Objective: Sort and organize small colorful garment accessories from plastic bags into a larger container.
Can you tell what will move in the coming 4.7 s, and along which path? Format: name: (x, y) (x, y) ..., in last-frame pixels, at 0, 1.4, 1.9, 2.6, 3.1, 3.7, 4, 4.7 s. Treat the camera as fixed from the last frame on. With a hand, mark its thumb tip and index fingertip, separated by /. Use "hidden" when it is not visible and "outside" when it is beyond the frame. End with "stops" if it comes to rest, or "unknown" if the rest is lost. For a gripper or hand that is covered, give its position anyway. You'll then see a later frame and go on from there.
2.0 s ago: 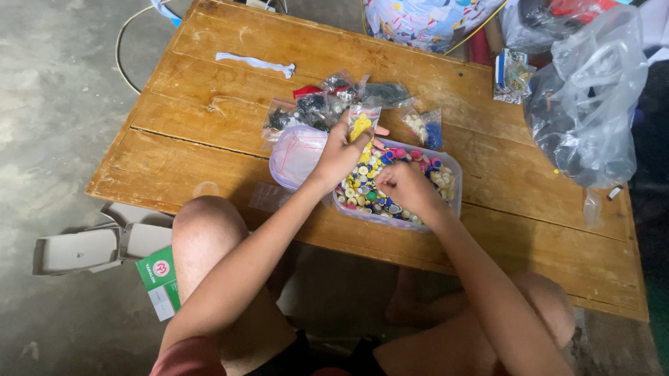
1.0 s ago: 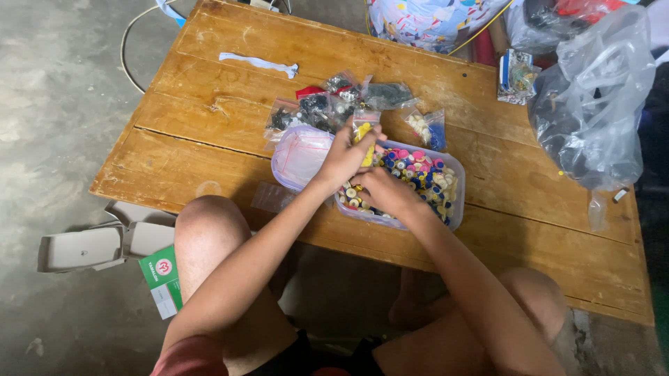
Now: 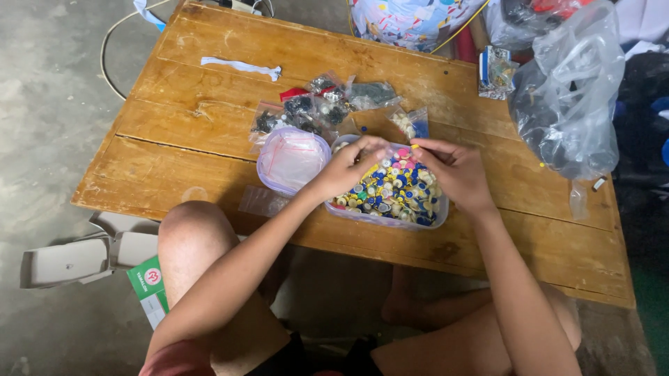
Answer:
zip bag of yellow buttons: (374, 158) (376, 167) (376, 174) (376, 173) (373, 174) (387, 144) (385, 147) (378, 145)
left hand: (385, 149)/(390, 141) (389, 175)/(386, 150) (394, 176)/(393, 152) (390, 165)/(387, 143) (390, 177)/(390, 145) (389, 165)/(386, 148) (387, 163)/(384, 151) (378, 160)/(379, 148)
right hand: (414, 152)/(412, 139) (401, 156)/(391, 143) (402, 159)/(389, 150) (393, 156)/(390, 157) (385, 167)/(387, 170) (405, 145)/(407, 138) (397, 155)/(400, 140) (392, 157)/(391, 150)

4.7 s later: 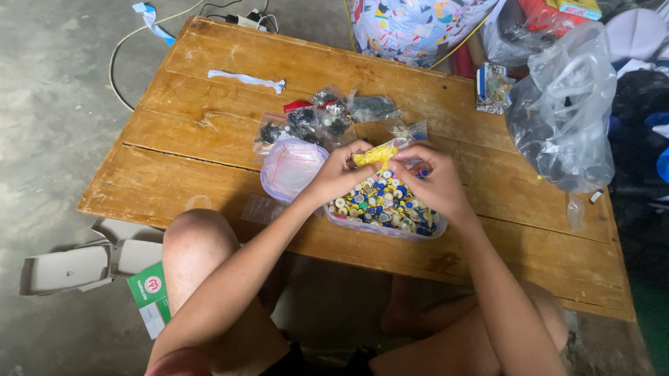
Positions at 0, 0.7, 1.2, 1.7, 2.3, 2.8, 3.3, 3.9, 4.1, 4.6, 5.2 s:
zip bag of yellow buttons: (378, 155) (376, 159) (377, 162) (376, 160) (374, 161) (374, 165) (374, 167) stops
left hand: (378, 170)/(379, 158) (382, 170)/(380, 160) (384, 177)/(381, 157) (387, 174)/(388, 156) (383, 172)/(381, 162) (383, 177)/(382, 164) (380, 181)/(380, 164) (375, 184)/(383, 169) (384, 177)/(389, 170) (383, 181)/(388, 176) (377, 179)/(387, 171)
right hand: (392, 166)/(391, 160) (387, 169)/(388, 159) (384, 172)/(386, 165) (387, 172)/(390, 166) (387, 172)/(388, 163) (385, 178)/(390, 170) (393, 161)/(390, 164) (390, 178)/(388, 166) (388, 179)/(383, 170) (385, 184)/(384, 171) (390, 175)/(391, 170)

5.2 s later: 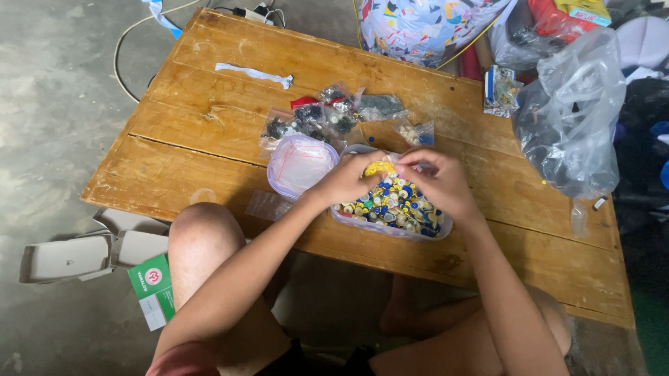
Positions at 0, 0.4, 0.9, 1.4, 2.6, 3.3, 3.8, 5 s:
zip bag of yellow buttons: (379, 167) (376, 162) (383, 166) (447, 128) (440, 153) stops
clear small zip bag: hidden hidden hidden hidden hidden hidden (324, 156) (379, 173)
left hand: (384, 178)/(394, 170) (379, 151)/(379, 149) (383, 149)/(387, 149) (355, 144)/(353, 140) (322, 164)/(322, 162) (331, 171)/(332, 173) (331, 161)/(338, 157) (377, 159)/(379, 151)
right hand: (398, 174)/(398, 169) (410, 174)/(408, 164) (404, 157)/(401, 152) (461, 131)/(462, 127) (411, 157)/(405, 157) (392, 167)/(386, 166) (390, 168)/(383, 166) (382, 165)/(379, 166)

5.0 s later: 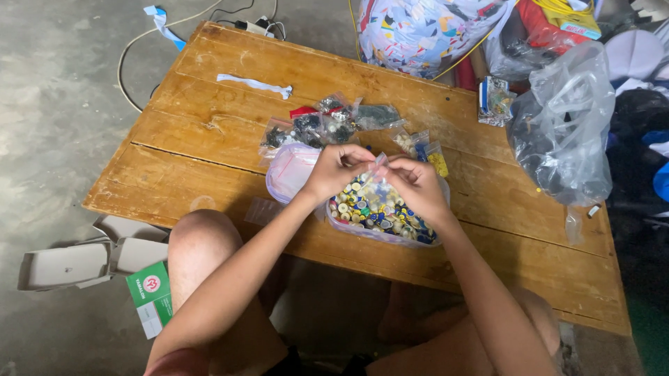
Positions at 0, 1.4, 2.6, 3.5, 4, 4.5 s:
clear small zip bag: (377, 180) (382, 174) (372, 181) (361, 200) (360, 187) (358, 162)
left hand: (376, 166)/(378, 158) (381, 168)/(395, 164) (384, 165)/(389, 169) (379, 194)/(376, 204) (382, 169)/(380, 192) (376, 147)/(377, 159)
right hand: (380, 172)/(377, 172) (394, 174)/(386, 172) (392, 187)/(379, 178) (378, 209)/(369, 209) (395, 188)/(379, 171) (376, 206)/(393, 192)

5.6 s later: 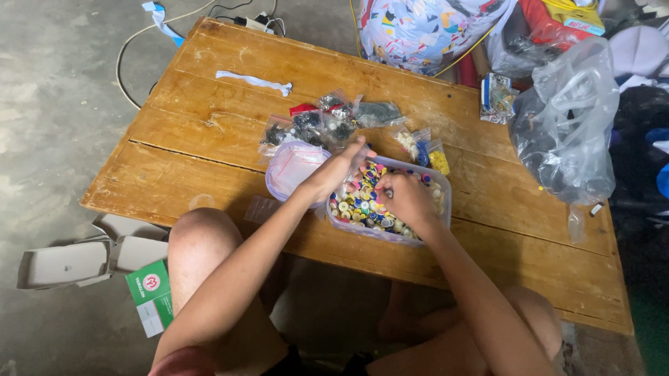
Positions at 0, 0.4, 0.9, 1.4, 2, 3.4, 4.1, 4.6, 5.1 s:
left hand: (361, 135)/(372, 155) (383, 159)/(374, 143) (382, 163)/(373, 144) (382, 167)/(374, 146) (384, 174)/(376, 156) (366, 145)/(369, 149) (382, 156)/(376, 155) (375, 152)/(381, 153) (379, 164)/(377, 147)
right hand: (377, 194)/(375, 190) (384, 174)/(379, 173) (378, 180)/(375, 181) (375, 178)/(374, 180) (383, 171)/(379, 168) (391, 168)/(389, 167) (387, 184)/(383, 180) (391, 176)/(388, 174) (390, 176)/(384, 174)

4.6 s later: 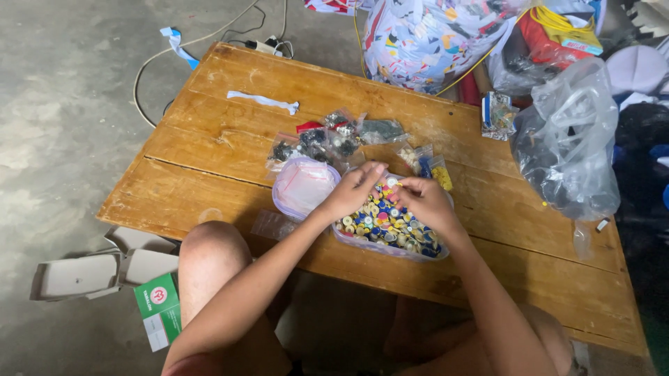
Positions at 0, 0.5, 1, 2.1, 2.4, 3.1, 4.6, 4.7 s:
clear small zip bag: (370, 175) (367, 173) (369, 173) (364, 174) (362, 176) (377, 180) (384, 189) (386, 188)
pink button: hidden hidden hidden hidden (387, 195) (395, 181) (410, 173) (402, 179)
left hand: (379, 167)/(385, 168) (384, 179)/(382, 162) (384, 181)/(383, 163) (380, 166)/(381, 180) (377, 164)/(383, 178) (394, 175)/(398, 173) (396, 203)/(392, 182) (396, 203)/(395, 181)
right hand: (395, 190)/(392, 188) (394, 190)/(388, 188) (396, 185)/(391, 182) (380, 199)/(378, 198) (384, 197)/(379, 195) (395, 175)/(394, 170) (413, 175)/(409, 171) (403, 181)/(401, 177)

